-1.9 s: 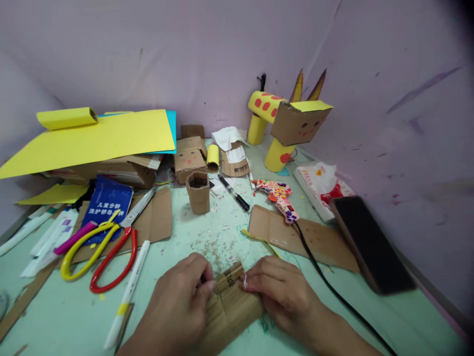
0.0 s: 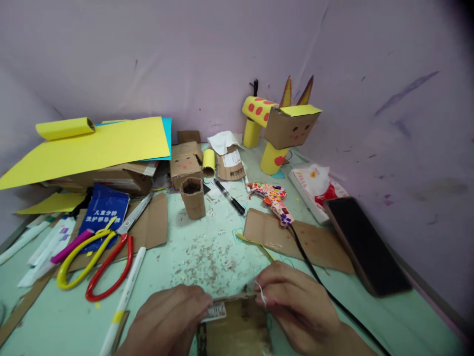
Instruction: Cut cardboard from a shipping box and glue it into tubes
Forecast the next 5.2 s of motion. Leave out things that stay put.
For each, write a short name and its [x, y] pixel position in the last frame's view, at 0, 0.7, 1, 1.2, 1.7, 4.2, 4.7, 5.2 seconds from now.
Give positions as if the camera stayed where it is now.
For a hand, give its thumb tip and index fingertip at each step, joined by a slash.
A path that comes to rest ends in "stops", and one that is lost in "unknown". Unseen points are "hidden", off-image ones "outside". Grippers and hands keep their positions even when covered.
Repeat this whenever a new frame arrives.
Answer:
corrugated cardboard piece with shipping label: [236, 328] [242, 345] [240, 340] [242, 336] [248, 343] [216, 321] [194, 323] [217, 292]
left hand: [195, 315]/[205, 302] [215, 284]/[221, 282] [216, 285]/[216, 295] [213, 282]/[215, 300] [209, 286]/[214, 298] [189, 279]/[198, 280] [173, 297]/[183, 299] [195, 266]/[199, 253]
right hand: [269, 302]/[259, 310] [245, 282]/[233, 274] [243, 281]/[241, 285] [244, 276]/[239, 285] [246, 282]/[239, 278] unknown

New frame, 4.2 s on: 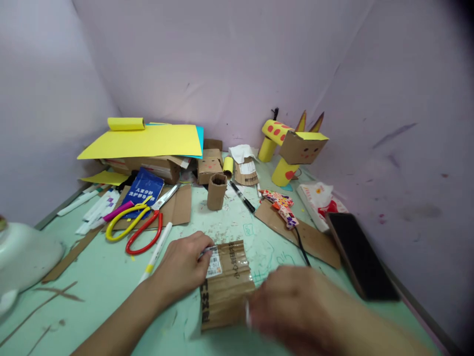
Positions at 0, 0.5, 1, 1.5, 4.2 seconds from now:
corrugated cardboard piece with shipping label: [226, 285] [219, 266] [230, 260] [238, 260] [255, 221]
scissors with red and yellow handles: [145, 217] [145, 217] [145, 217] [145, 217] [194, 240]
left hand: [208, 249]/[213, 253] [203, 248]/[212, 249] [216, 237]/[217, 232] [218, 242]/[225, 239] [225, 234]/[216, 226]

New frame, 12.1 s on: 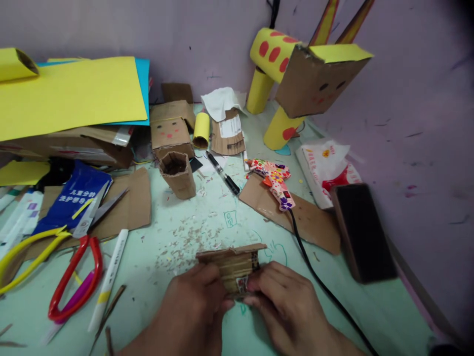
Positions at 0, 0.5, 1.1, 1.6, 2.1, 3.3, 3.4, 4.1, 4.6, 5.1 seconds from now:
corrugated cardboard piece with shipping label: [233, 271] [230, 272] [230, 264] [227, 270] [229, 272] [231, 282] [232, 283] [237, 297] [232, 289] [236, 284]
left hand: [225, 294]/[225, 315] [218, 304]/[226, 299] [217, 286]/[224, 305] [224, 317]/[225, 297] [204, 288]/[221, 280] unknown
right hand: [252, 296]/[248, 302] [254, 295]/[246, 304] [248, 282]/[239, 291] [252, 303]/[247, 303] [247, 280]/[237, 278] [253, 292]/[240, 289] [255, 291]/[243, 285] outside/[283, 310] [254, 255]/[258, 252] [253, 257]/[245, 252]

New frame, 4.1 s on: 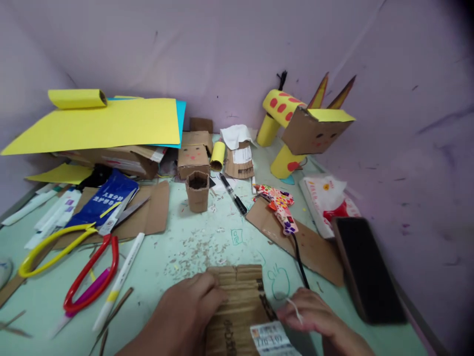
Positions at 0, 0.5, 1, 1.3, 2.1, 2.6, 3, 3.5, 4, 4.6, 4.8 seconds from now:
corrugated cardboard piece with shipping label: [241, 314] [237, 302] [240, 299] [240, 308] [251, 317] [247, 310] [246, 324] [246, 341] [240, 347] [225, 342] outside
left hand: [212, 330]/[230, 304] [213, 320]/[233, 300] [222, 318]/[226, 294] [222, 323]/[241, 285] [219, 328]/[243, 307] [229, 355]/[236, 288] unknown
right hand: outside/[285, 326] [259, 273]/[263, 271] [258, 275]/[251, 269] [252, 310]/[251, 285] [253, 342]/[255, 302] outside/[263, 277] [297, 306]/[293, 293] [266, 291]/[261, 293] [255, 305]/[249, 309] [229, 295]/[225, 305] [229, 299]/[224, 308]

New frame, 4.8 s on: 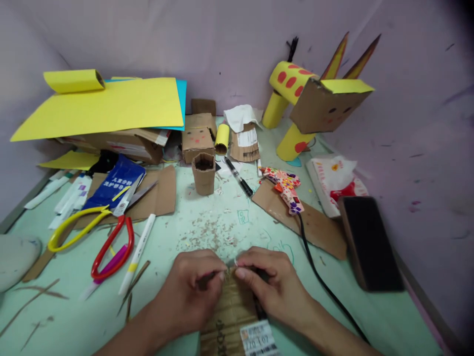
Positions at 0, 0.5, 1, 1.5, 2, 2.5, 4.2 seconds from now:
corrugated cardboard piece with shipping label: [234, 316] [234, 326] [228, 286] [239, 305] [237, 277] [240, 258] [239, 261]
floral patterned glue gun: [285, 187] [285, 187] [285, 187] [285, 187] [285, 187] [285, 187] [296, 242]
left hand: [225, 272]/[227, 291] [228, 280]/[224, 300] [221, 252]/[221, 248] [234, 271]/[224, 283] [213, 248]/[203, 235] [239, 286]/[237, 255] [250, 280]/[240, 259]
right hand: [238, 269]/[234, 277] [239, 283]/[234, 293] [244, 254]/[239, 258] [249, 257]/[248, 272] [257, 244]/[256, 235] [305, 219]/[298, 211] [294, 256]/[282, 240]

